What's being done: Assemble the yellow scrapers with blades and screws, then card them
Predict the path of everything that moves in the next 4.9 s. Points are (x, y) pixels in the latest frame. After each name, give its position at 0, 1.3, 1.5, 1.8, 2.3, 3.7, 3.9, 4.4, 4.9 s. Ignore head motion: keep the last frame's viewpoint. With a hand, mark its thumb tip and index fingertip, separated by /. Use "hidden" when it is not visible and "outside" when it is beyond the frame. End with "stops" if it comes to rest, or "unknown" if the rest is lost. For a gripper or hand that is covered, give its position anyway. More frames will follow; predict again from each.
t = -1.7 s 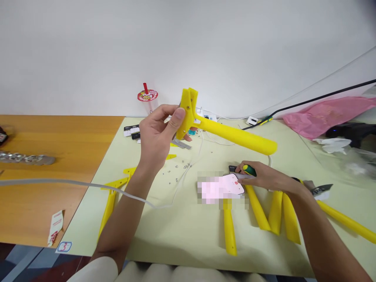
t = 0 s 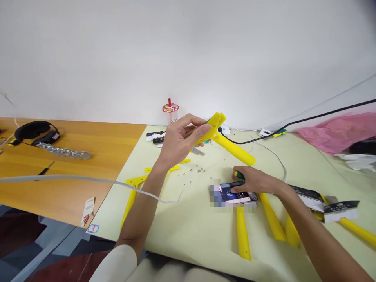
yellow scraper body: (227, 145) (212, 119) (211, 127) (212, 142) (226, 154) (231, 172) (231, 172) (230, 169) (230, 169)
green and yellow screwdriver: (239, 175) (326, 154) hidden hidden hidden (263, 157) stops
smartphone: (234, 193) (298, 146) (288, 145) (282, 145) (272, 144) (286, 142) stops
left hand: (215, 127)/(208, 129) (185, 106)/(181, 112) (195, 111)/(189, 118) (202, 124)/(196, 129) (215, 132)/(209, 139) (239, 156)/(231, 151) (239, 159)/(230, 151) (227, 152)/(223, 146) (228, 143)/(217, 144)
right hand: (232, 190)/(237, 181) (298, 137)/(311, 150) (285, 134)/(297, 146) unknown

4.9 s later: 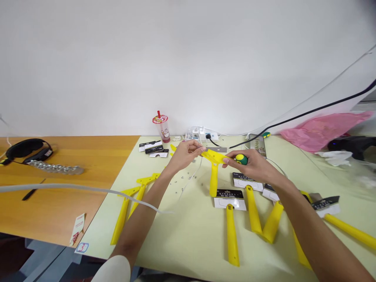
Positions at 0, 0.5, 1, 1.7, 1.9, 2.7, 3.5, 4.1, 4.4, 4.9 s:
yellow scraper body: (214, 174) (220, 173) (226, 174) (233, 177) (232, 178) (235, 180) (236, 182) (234, 179) (232, 183) (231, 181)
green and yellow screwdriver: (241, 159) (241, 158) (243, 157) (235, 163) (233, 164) (233, 165) (231, 167) (234, 162) (230, 163) (229, 164)
left hand: (210, 149)/(203, 151) (212, 159)/(211, 158) (220, 167)/(219, 163) (219, 157)/(213, 163) (218, 159)/(214, 164) (220, 157)/(214, 156) (220, 155)/(217, 155) (219, 155)/(214, 154) (219, 156)/(214, 153) (214, 159)/(216, 152)
right hand: (221, 159)/(224, 167) (219, 161)/(225, 161) (219, 161)/(230, 161) (215, 164)/(222, 172) (215, 162)/(222, 172) (212, 162)/(223, 174) (211, 165)/(221, 177) (214, 157)/(223, 171) (211, 158)/(219, 174) (210, 159)/(217, 174)

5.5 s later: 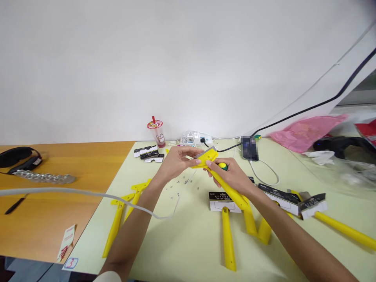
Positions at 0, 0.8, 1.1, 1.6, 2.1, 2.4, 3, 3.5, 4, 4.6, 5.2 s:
yellow scraper body: (223, 183) (223, 181) (222, 181) (223, 180) (224, 182) (221, 188) (223, 197) (210, 191) (210, 207) (214, 192) (210, 185)
metal scraper blade: (210, 148) (211, 149) (212, 150) (213, 150) (213, 151) (209, 155) (217, 156) (201, 145) (192, 158) (200, 144) (199, 143)
green and yellow screwdriver: (223, 166) (223, 167) (224, 166) (225, 165) (228, 167) (227, 174) (232, 189) (220, 179) (219, 192) (222, 176) (218, 168)
left hand: (205, 163)/(205, 153) (206, 162)/(204, 156) (206, 157)/(205, 154) (208, 156)/(206, 153) (207, 158)/(205, 153) (199, 160)/(202, 155) (171, 199)/(171, 197) (172, 199)/(173, 199) (172, 193)/(170, 192) (178, 158)/(174, 156) (194, 157)/(186, 150)
right hand: (203, 162)/(212, 176) (203, 163)/(211, 176) (204, 162)/(211, 176) (205, 160)/(212, 174) (209, 160)/(213, 175) (206, 166)/(210, 181) (215, 167)/(218, 187) (202, 158)/(203, 176) (195, 174)/(198, 189) (199, 160)/(202, 174) (195, 155)/(199, 171)

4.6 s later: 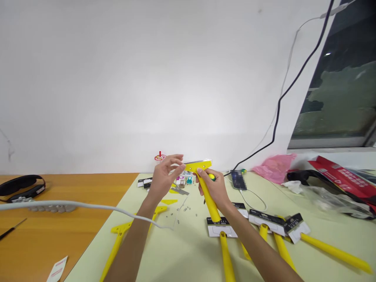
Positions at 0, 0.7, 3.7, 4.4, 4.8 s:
yellow scraper body: (206, 191) (204, 190) (205, 183) (210, 189) (206, 192)
metal scraper blade: (197, 161) (196, 162) (199, 164) stops
green and yellow screwdriver: (210, 179) (209, 178) (246, 171) (223, 169) (224, 170)
left hand: (185, 166)/(182, 168) (193, 170)/(188, 168) (197, 167)/(196, 165) (202, 171)/(199, 167) (196, 173)/(196, 162)
right hand: (196, 168)/(199, 182) (194, 168)/(197, 183) (230, 173)/(239, 177) (207, 168)/(205, 166) (205, 167)/(203, 163)

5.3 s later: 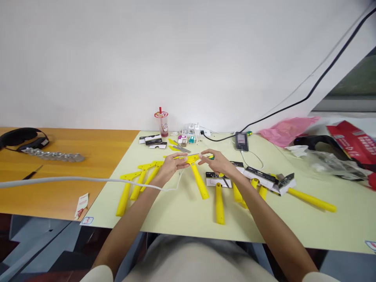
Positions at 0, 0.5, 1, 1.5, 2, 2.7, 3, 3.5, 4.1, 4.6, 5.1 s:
yellow scraper body: (197, 175) (200, 185) (199, 192) stops
yellow clamp plate: (192, 157) (195, 171) (194, 170) (194, 170) (194, 170) (192, 170) (192, 170) (193, 172) (198, 166) (198, 169) (197, 173)
metal scraper blade: (200, 152) (195, 168) hidden hidden hidden hidden hidden hidden hidden hidden hidden
green and yellow screwdriver: (210, 157) (230, 162) (223, 165) (217, 167) (219, 167) (201, 163) (201, 163) (202, 164) (209, 159) (212, 158) (213, 161)
left hand: (190, 158)/(188, 154) (195, 172)/(193, 167) (172, 180)/(172, 178) (180, 173)/(180, 174) (179, 173)/(179, 174) (184, 173)/(183, 174) (185, 172)/(185, 173) (190, 171)/(188, 171) (204, 170)/(199, 170) (205, 169)/(200, 164) (203, 174)/(200, 168)
right hand: (196, 156)/(200, 156) (232, 146)/(234, 155) (229, 159)/(234, 164) (217, 168)/(218, 163) (212, 167)/(217, 173) (200, 172)/(201, 169) (198, 173)/(201, 169) (197, 173)/(200, 168) (201, 166)/(206, 164) (200, 163)/(209, 164) (197, 166)/(209, 165)

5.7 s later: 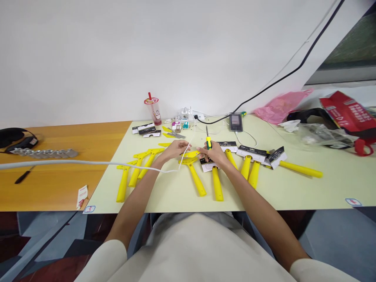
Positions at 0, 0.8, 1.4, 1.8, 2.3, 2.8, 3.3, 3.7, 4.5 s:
yellow scraper body: (194, 175) (194, 175) (194, 175) (195, 177) (195, 178) (196, 177) (199, 179) (198, 177) (209, 176)
yellow clamp plate: (192, 154) (193, 150) (196, 153) (194, 157) (194, 158) (189, 164) (189, 166) (188, 167) (196, 162)
green and yellow screwdriver: (209, 142) (212, 140) (212, 141) (208, 144) (207, 144) (200, 148) (198, 149) (198, 165) (207, 156)
carded yellow scraper: (216, 176) (216, 176) (216, 176) (216, 176) (216, 176) (219, 178) (218, 179) (218, 170) (226, 182)
left hand: (193, 149)/(191, 148) (189, 154)/(185, 153) (190, 162)/(187, 161) (187, 164)/(185, 163) (186, 167)/(186, 164) (187, 165)/(187, 164) (186, 169)/(187, 165) (186, 171)/(187, 166) (197, 169)/(193, 164)
right hand: (193, 148)/(205, 146) (196, 144)/(208, 144) (199, 147)/(210, 146) (200, 151)/(206, 150) (199, 152)/(205, 151) (192, 157)/(200, 155) (190, 160)/(196, 156) (193, 180)/(200, 171) (195, 169)/(204, 164)

